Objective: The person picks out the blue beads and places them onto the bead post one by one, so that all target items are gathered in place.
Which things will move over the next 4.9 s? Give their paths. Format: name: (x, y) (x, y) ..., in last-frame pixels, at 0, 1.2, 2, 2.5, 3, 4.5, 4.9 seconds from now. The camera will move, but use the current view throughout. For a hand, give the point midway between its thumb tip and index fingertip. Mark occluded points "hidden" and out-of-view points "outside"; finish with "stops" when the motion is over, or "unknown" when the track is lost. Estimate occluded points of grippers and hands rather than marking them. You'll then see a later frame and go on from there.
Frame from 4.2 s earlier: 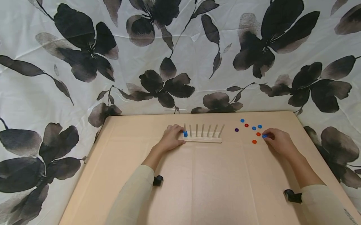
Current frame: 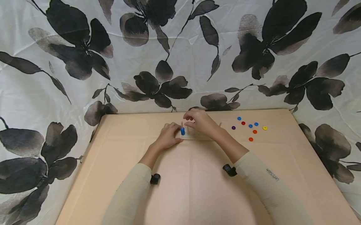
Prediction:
blue bead: (250, 126) (250, 126) (250, 126) (251, 127) (251, 128) (240, 120) (228, 118)
right hand: (183, 122) (229, 122) (248, 125) (249, 128) (250, 128) (240, 121) (227, 119)

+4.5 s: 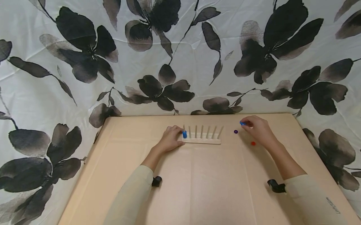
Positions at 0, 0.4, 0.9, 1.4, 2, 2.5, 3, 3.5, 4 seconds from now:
blue bead: (242, 124) (230, 121) (211, 122) (194, 122) (184, 124) (184, 126) (184, 128) (184, 131) (184, 131)
right hand: (242, 125) (229, 122) (209, 123) (192, 123) (181, 125) (182, 127) (183, 126) (188, 124) (211, 122)

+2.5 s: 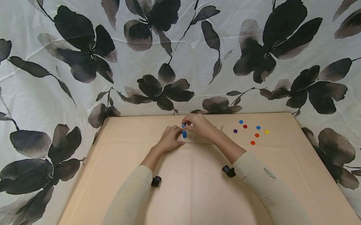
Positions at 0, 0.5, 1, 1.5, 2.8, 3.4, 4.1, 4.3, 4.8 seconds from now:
blue bead: (258, 128) (258, 128) (258, 128) (258, 128) (258, 128) (258, 126) (258, 128) (256, 128) (246, 126)
right hand: (182, 127) (182, 126) (187, 124) (210, 121) (259, 125) (258, 127) (257, 128) (255, 128) (245, 127)

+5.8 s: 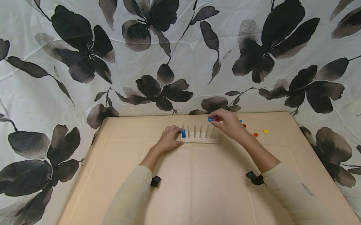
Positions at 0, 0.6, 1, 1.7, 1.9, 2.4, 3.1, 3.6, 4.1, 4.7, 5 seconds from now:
blue bead: (210, 119) (190, 121) (183, 123) (183, 125) (183, 125) (183, 130) stops
right hand: (209, 120) (189, 123) (182, 123) (181, 127) (181, 127) (184, 125) (203, 122) (224, 119) (238, 118) (239, 120) (238, 122)

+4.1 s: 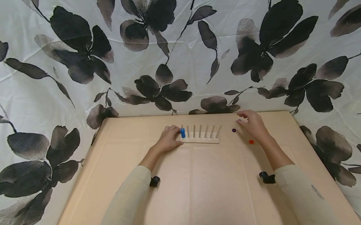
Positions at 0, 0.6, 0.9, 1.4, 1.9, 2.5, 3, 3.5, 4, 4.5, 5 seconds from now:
blue bead: (239, 121) (239, 121) (239, 121) (238, 123) (238, 125) (237, 123) (228, 119) (214, 120) (196, 124) (184, 124) (180, 126)
right hand: (237, 118) (238, 120) (238, 122) (237, 123) (238, 125) (238, 123) (228, 119) (214, 120) (195, 124) (183, 125) (180, 126)

